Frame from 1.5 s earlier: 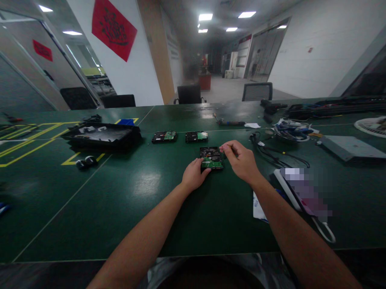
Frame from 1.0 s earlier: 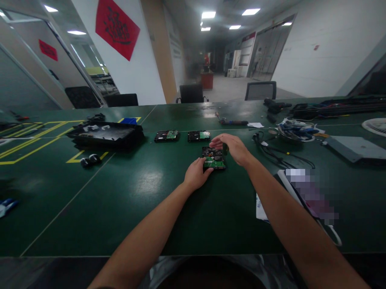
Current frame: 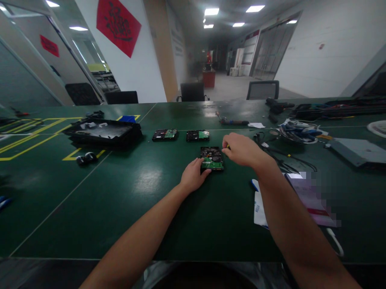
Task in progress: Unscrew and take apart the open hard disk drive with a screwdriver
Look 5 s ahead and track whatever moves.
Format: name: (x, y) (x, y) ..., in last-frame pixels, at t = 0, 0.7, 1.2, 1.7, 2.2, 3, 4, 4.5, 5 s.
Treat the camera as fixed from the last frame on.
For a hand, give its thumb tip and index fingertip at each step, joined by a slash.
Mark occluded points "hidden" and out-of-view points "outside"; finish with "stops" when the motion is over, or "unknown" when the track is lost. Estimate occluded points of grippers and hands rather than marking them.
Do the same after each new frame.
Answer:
hard disk drive with green circuit board: (212, 159) (212, 159) (211, 159) (212, 159) (212, 159) (211, 161) (213, 164) (215, 166) (212, 171)
left hand: (210, 169)/(206, 159) (209, 169)/(205, 159) (209, 169)/(205, 159) (209, 170)/(205, 159) (210, 170)/(205, 159) (208, 176)/(204, 163) (204, 172)/(209, 167) (208, 177)/(216, 170) (222, 188)/(217, 170)
right hand: (225, 149)/(225, 148) (227, 150)/(227, 147) (228, 150)/(225, 147) (229, 149)/(226, 146) (228, 151)/(223, 147) (232, 151)/(227, 149) (233, 150)/(228, 150) (232, 150)/(228, 148) (228, 147)/(223, 143)

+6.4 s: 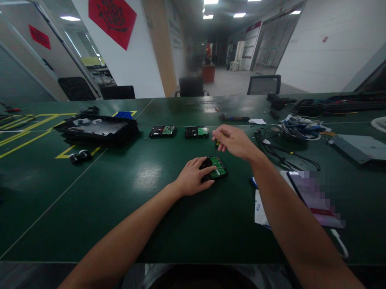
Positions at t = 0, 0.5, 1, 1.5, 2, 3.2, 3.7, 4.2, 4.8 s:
right hand: (214, 132)/(212, 137) (215, 131)/(216, 134) (216, 131)/(216, 135) (215, 131)/(216, 134) (214, 130)/(210, 130) (217, 127)/(211, 132) (212, 132)/(212, 135) (214, 132)/(214, 131) (217, 135)/(216, 127)

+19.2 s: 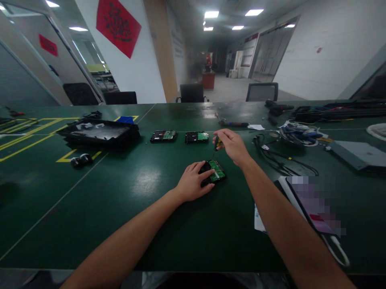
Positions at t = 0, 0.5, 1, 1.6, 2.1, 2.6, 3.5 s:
yellow and black screwdriver: (216, 144) (219, 143) (218, 146) (217, 149) (214, 148) (219, 142) (226, 146)
right hand: (218, 132)/(214, 135) (221, 130)/(216, 134) (215, 133)/(216, 134) (213, 137)/(216, 140) (213, 136)/(209, 142) (212, 138)/(212, 137) (219, 136)/(222, 134)

